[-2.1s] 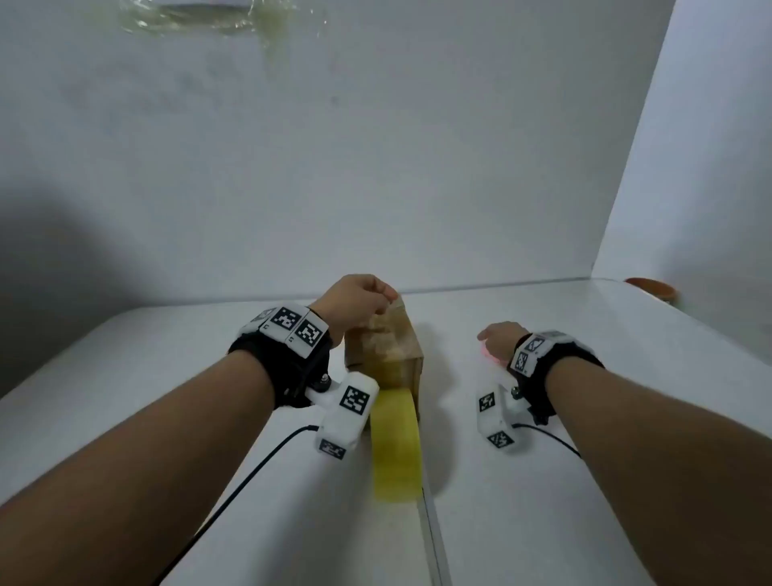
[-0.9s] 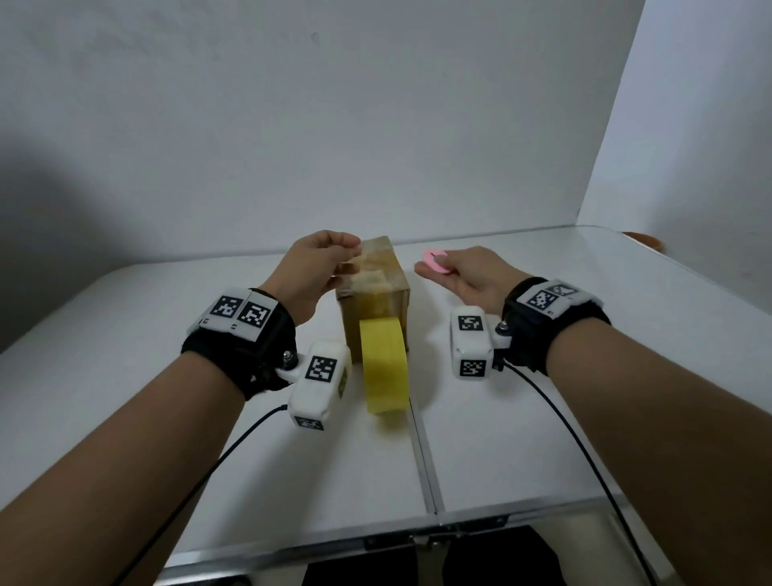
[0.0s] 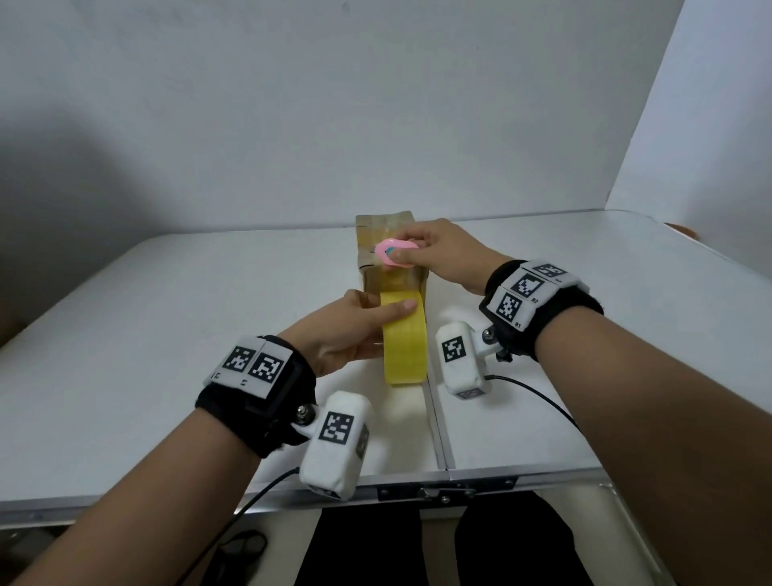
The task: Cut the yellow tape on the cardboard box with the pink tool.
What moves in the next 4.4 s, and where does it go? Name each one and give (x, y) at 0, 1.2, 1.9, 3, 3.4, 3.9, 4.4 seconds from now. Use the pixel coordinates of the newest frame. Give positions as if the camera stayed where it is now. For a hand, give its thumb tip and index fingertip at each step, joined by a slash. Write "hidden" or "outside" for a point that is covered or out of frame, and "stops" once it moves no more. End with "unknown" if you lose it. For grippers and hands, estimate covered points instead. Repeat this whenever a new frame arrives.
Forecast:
yellow tape roll: (404, 338) (398, 355) (400, 356) (400, 355) (399, 355) (390, 360) (350, 332)
small pink cutter: (394, 253) (392, 256) (400, 285) (400, 290) (405, 293) (408, 289) (402, 219)
left hand: (414, 304)/(403, 304) (411, 311)/(417, 320) (412, 313)/(419, 319) (414, 310)/(416, 319) (413, 311)/(418, 320) (405, 316)/(414, 324) (362, 305)/(369, 289)
right hand: (388, 254)/(387, 252) (388, 260)/(379, 253) (393, 292)/(391, 286) (399, 305)/(405, 303) (417, 292)/(418, 288) (412, 292)/(414, 292) (405, 219)/(402, 215)

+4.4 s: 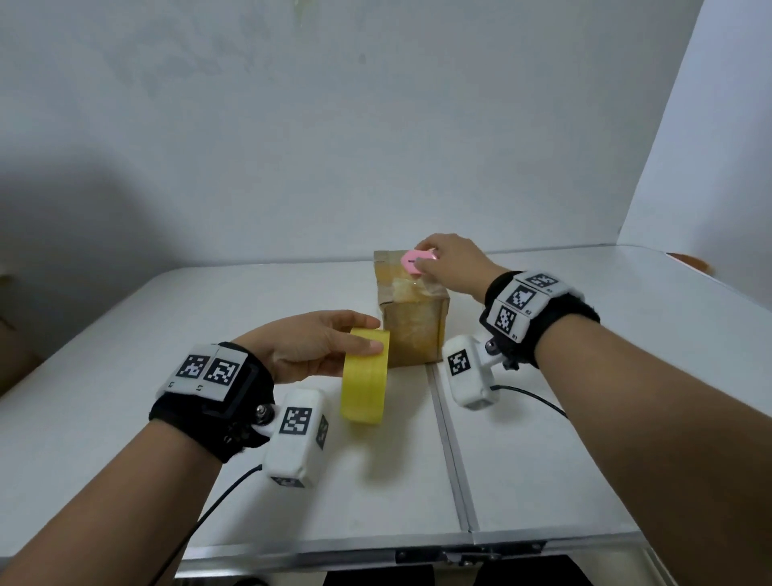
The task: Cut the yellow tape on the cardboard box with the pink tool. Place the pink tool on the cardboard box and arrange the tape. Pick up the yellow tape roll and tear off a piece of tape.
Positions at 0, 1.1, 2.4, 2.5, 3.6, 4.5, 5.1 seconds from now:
yellow tape roll: (365, 376) (358, 335) (360, 337) (359, 336) (312, 315) (499, 334) (505, 352)
left hand: (378, 350)/(385, 331) (403, 285)/(376, 282) (395, 291)/(380, 285) (395, 291)/(381, 285) (307, 265)/(316, 251) (488, 284)/(489, 260) (499, 304)/(483, 288)
right hand: (421, 261)/(417, 255) (402, 315)/(429, 282) (397, 332)/(414, 318) (398, 336)/(414, 318) (441, 342)/(431, 303) (522, 281)/(520, 290) (513, 292)/(513, 300)

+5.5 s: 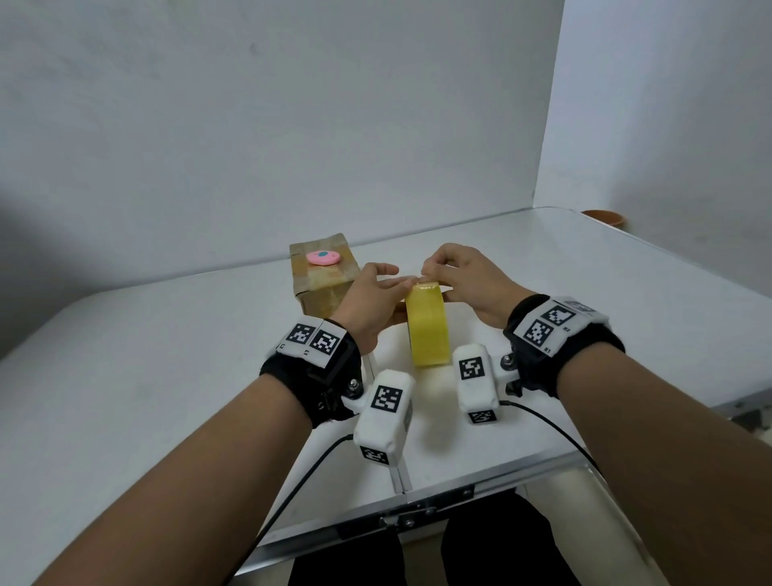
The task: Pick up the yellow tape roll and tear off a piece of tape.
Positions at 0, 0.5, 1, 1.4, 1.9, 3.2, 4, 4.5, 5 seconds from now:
left hand: (411, 280)/(401, 272) (414, 279)/(407, 260) (411, 277)/(408, 257) (412, 275)/(410, 264) (409, 270)/(407, 262) (413, 278)/(417, 274) (413, 279)/(412, 285) (410, 283)/(411, 286) (410, 296)/(409, 296)
right hand: (423, 268)/(428, 272) (428, 265)/(427, 278) (426, 276)/(432, 276) (427, 277)/(422, 270) (432, 271)/(433, 269) (433, 277)/(424, 269) (425, 275)/(432, 282) (421, 287)/(427, 283) (407, 280)/(421, 299)

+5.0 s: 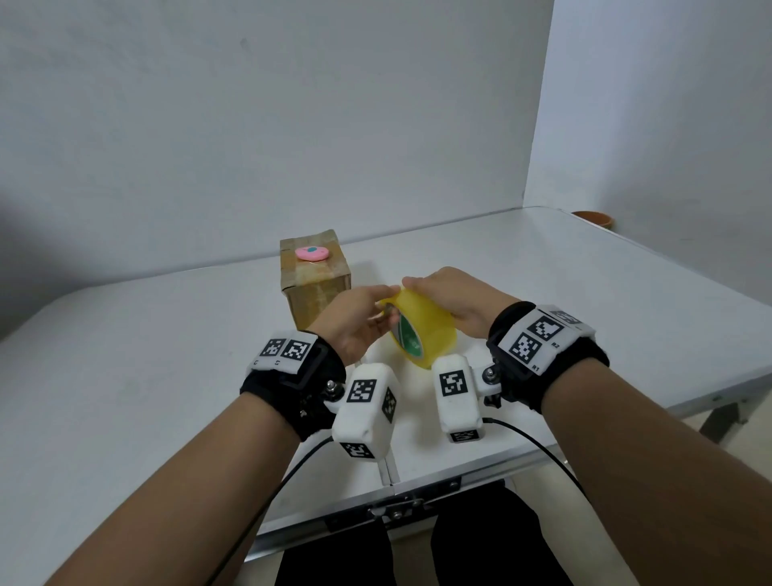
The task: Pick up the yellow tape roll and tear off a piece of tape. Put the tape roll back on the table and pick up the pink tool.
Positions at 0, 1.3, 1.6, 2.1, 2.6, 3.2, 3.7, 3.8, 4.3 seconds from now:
yellow tape roll: (420, 327) (433, 255) (436, 260) (440, 259) stops
small pink cutter: (312, 253) (312, 253) (312, 253) (312, 253) (309, 254) (403, 240) (452, 237) (446, 241) hidden
left hand: (399, 291)/(398, 292) (355, 216)/(377, 206) (350, 216)/(368, 204) (287, 222)/(305, 203) (305, 275)/(303, 255) (331, 242)/(322, 228) (392, 213)/(394, 200) (397, 215)/(398, 201) (404, 220)/(404, 209)
right hand: (395, 276)/(410, 295) (435, 252)/(443, 253) (439, 260)/(445, 261) (360, 224)/(353, 232) (315, 262)/(303, 253) (399, 240)/(399, 238) (464, 225)/(462, 232) (449, 235)/(453, 240) (442, 254)/(448, 259)

